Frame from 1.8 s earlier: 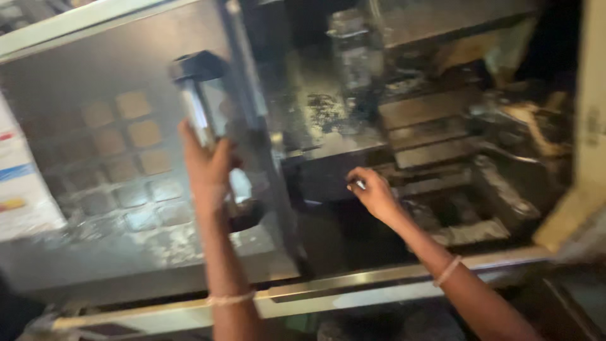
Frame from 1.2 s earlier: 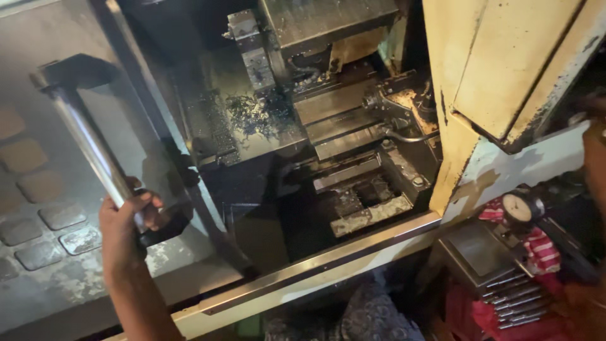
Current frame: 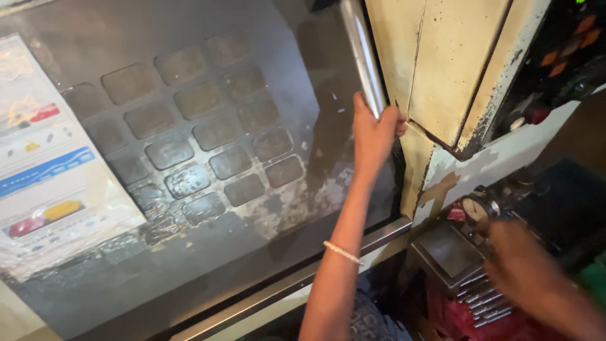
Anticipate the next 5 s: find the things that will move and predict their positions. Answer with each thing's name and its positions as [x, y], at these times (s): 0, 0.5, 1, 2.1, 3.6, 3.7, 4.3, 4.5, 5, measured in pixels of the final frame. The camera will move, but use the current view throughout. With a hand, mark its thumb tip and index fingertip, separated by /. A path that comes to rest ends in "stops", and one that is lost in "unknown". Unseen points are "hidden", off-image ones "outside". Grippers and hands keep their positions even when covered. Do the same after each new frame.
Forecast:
grey sliding machine door with steel handle: [169, 152] [179, 154] stops
shiny machined steel pin: [505, 179] [459, 245] [464, 245] [467, 229] [468, 230] [468, 230] [467, 227] [469, 230] [505, 247]
left hand: [392, 108]/[379, 97] [401, 115]/[380, 106] [405, 117]/[379, 102] stops
right hand: [491, 259]/[488, 230] [448, 255]/[448, 242] [448, 259]/[447, 248] [451, 240]/[453, 232] [450, 244]/[452, 235] [450, 242]/[452, 235] [451, 238]/[454, 233] [451, 242]/[454, 236] [492, 247]/[496, 241]

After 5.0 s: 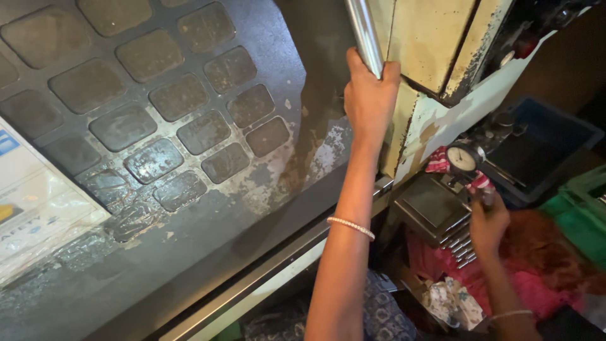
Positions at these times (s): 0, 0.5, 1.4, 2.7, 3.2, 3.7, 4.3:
shiny machined steel pin: [484, 196] [445, 197] [422, 237] [384, 250] [380, 254] [372, 261] [443, 248]
brass-toned slotted snap gauge: hidden hidden [384, 226] [373, 262] [372, 263] [371, 268] [364, 258]
left hand: [390, 65]/[362, 52] [392, 66]/[371, 60] [358, 236]/[372, 235] [358, 255]/[371, 258] [360, 257]/[371, 258] [359, 251]/[369, 265] [346, 246]/[359, 251]
right hand: [472, 197]/[475, 191] [455, 200]/[458, 191] [398, 232]/[395, 222] [409, 262]/[406, 249] [404, 262]/[399, 251] [393, 278]/[386, 281] [405, 262]/[406, 263]

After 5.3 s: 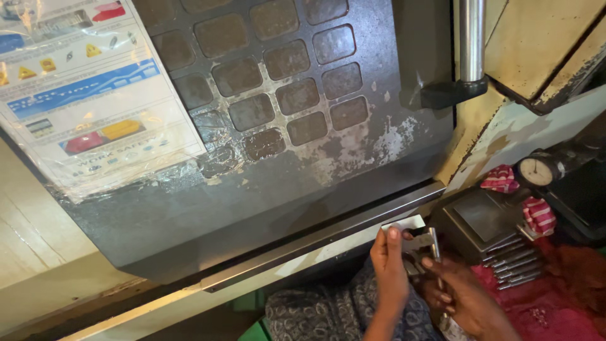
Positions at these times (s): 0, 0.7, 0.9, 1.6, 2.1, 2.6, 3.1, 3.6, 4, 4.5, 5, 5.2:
shiny machined steel pin: [437, 254] [486, 233] [481, 234] [445, 225] [423, 243] [426, 252] [437, 221] [396, 257] [404, 264] [429, 241] [520, 198] [518, 200]
brass-toned slotted snap gauge: [405, 233] [389, 235] [396, 237] [417, 242] [416, 243] [421, 251] [420, 244] [394, 262] [400, 264] [423, 261] [485, 218] [506, 203]
grey steel snap gauge plate: [413, 265] [448, 245] [444, 247] [408, 275] [405, 279] [407, 281] [413, 277] hidden hidden hidden hidden hidden
left hand: [392, 229]/[407, 236] [397, 223]/[390, 223] [386, 223]/[391, 225] [402, 225]/[419, 244] [401, 225]/[414, 248] [409, 231]/[422, 250] [402, 227]/[416, 245] [367, 218]/[388, 234] [377, 222]/[388, 236] [394, 230]/[400, 228] [405, 230]/[408, 227] [408, 231]/[409, 227]
right hand: [428, 263]/[426, 269] [473, 246]/[465, 243] [470, 248]/[462, 243] [456, 234]/[444, 236] [440, 253]/[434, 243] [436, 267]/[431, 257] [426, 244]/[439, 220] [406, 267]/[410, 244] [398, 276]/[406, 251] [432, 257]/[436, 248] [520, 206]/[528, 205] [515, 205]/[524, 204]

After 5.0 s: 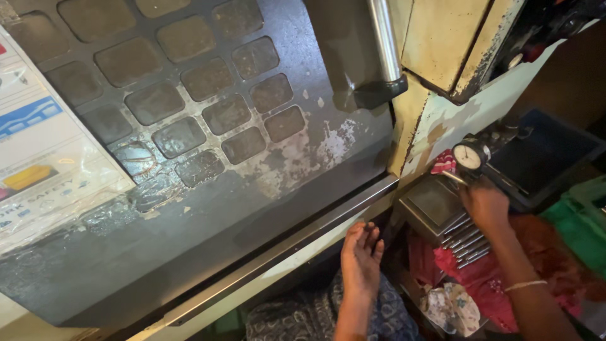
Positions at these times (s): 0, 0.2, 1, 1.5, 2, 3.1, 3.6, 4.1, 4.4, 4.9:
brass-toned slotted snap gauge: [432, 203] [449, 186] [458, 188] stops
brownish metal rod with shiny tip: hidden hidden hidden hidden [474, 241] [414, 242] [381, 238] [404, 146] [334, 107] [321, 110]
left hand: [357, 231]/[360, 227] [359, 231]/[361, 227] [356, 227]/[359, 222] [354, 226]/[360, 224] [350, 229]/[356, 226] [415, 259]/[405, 230] [372, 252]/[371, 235] [258, 189]/[257, 174] [230, 127]/[217, 103] [232, 128]/[210, 93]
right hand: [460, 187]/[466, 185] [456, 187]/[463, 184] [488, 161]/[496, 160] [499, 193]/[505, 196] [457, 240]/[494, 239] [420, 235]/[410, 226] [395, 230]/[379, 231] [392, 145]/[381, 132] [308, 102]/[307, 82] [294, 103]/[294, 91]

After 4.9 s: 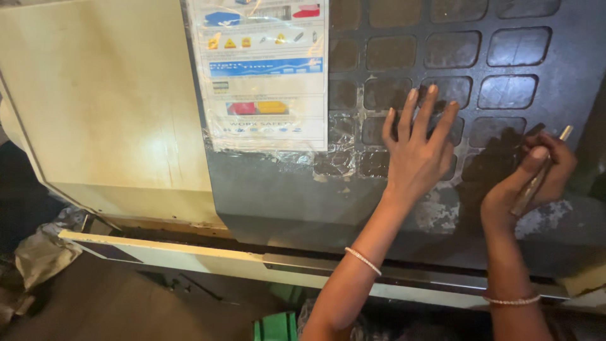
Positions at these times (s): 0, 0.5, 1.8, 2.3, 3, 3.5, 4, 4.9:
brownish metal rod with shiny tip: [541, 172] [537, 185] [531, 190] [520, 186] [508, 176] [508, 180] [511, 181] [511, 185]
left hand: [445, 143]/[455, 105] [440, 144]/[446, 116] [452, 149]/[461, 128] [454, 151]/[466, 127] [455, 148]/[470, 127] [453, 151]/[467, 128] stops
right hand: [538, 155]/[539, 141] [535, 163]/[545, 152] [537, 162]/[530, 156] [534, 162]/[538, 151] [523, 154]/[532, 144] [517, 157]/[526, 147] [517, 157]/[526, 147] [518, 159]/[515, 151]

